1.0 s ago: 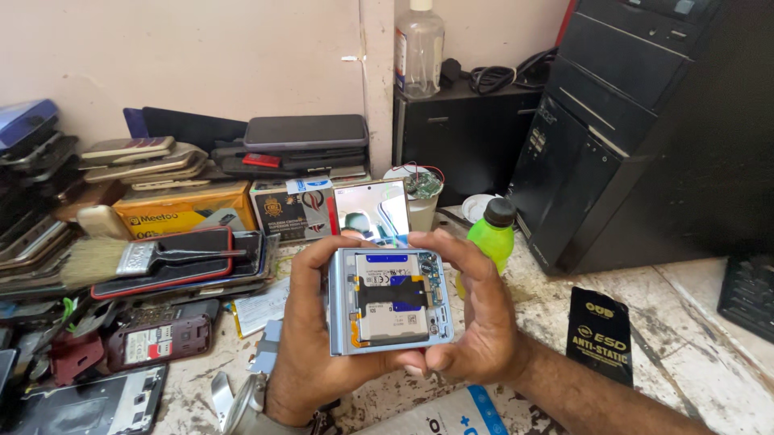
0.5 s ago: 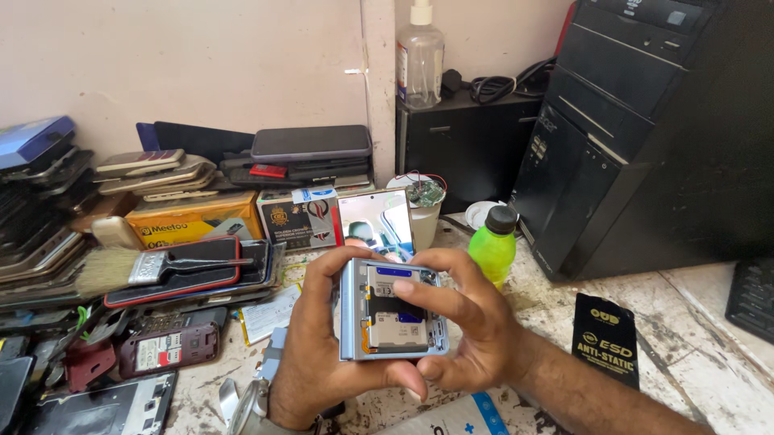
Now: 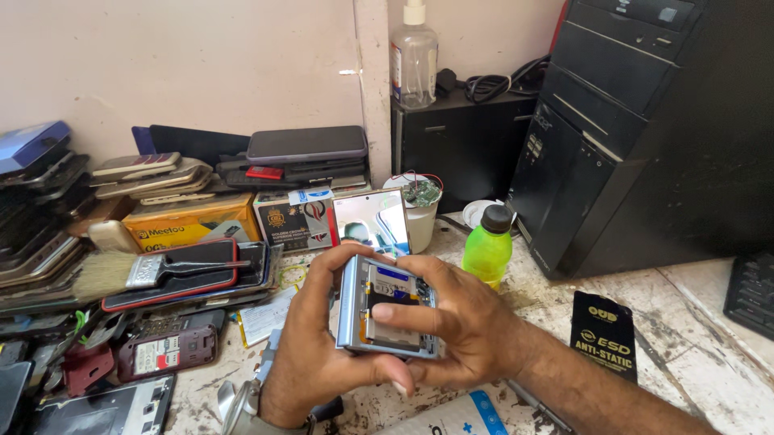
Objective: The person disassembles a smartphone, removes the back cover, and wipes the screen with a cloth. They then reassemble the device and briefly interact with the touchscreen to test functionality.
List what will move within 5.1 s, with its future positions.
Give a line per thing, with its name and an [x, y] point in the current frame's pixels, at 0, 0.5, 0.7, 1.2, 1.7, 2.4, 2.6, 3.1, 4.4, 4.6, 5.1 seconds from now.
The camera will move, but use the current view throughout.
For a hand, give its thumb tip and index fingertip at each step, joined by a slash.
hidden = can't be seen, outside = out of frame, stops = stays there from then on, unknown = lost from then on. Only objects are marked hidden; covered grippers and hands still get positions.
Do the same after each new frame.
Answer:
light blue foldable smartphone: [387, 307] [376, 300] [375, 300] [374, 296] [373, 291] [377, 285] [389, 282] [355, 276] [378, 352] stops
left hand: [405, 391]/[362, 249] [385, 382]/[351, 243] [382, 381]/[351, 243] [385, 371]/[350, 242] [395, 354]/[354, 241] [402, 328]/[369, 231] [398, 350]/[364, 236] [317, 277]/[296, 238] [323, 258]/[342, 287] [329, 260]/[338, 299] [331, 261]/[340, 296]
right hand: [396, 391]/[378, 310] [411, 368]/[421, 282] [413, 368]/[421, 297] [412, 361]/[414, 288] [417, 347]/[405, 287] [406, 305]/[378, 258] [432, 291]/[401, 240] [421, 294]/[387, 253] [408, 300]/[343, 366] stops

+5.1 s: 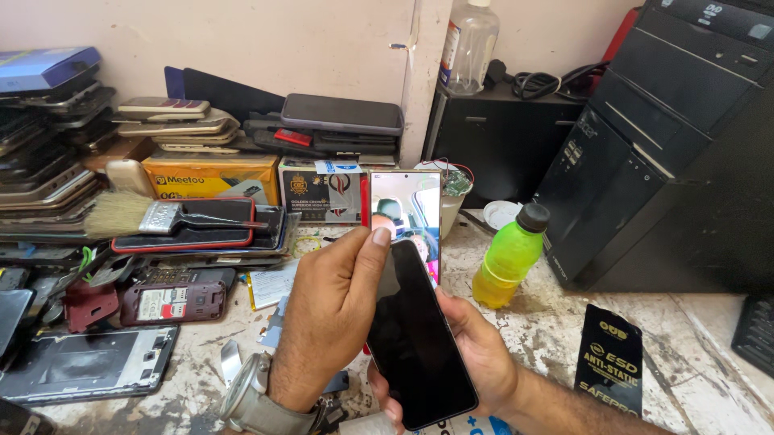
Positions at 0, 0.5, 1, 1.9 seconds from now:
light blue foldable smartphone: [415, 335] [415, 337] [414, 336] [420, 319]
left hand: [382, 231]/[382, 269] [383, 232]/[381, 273] [387, 236]/[379, 267] [400, 247]/[387, 267]
right hand: [441, 288]/[373, 344] [442, 292]/[371, 349] [442, 291]/[375, 348] [446, 280]/[379, 328]

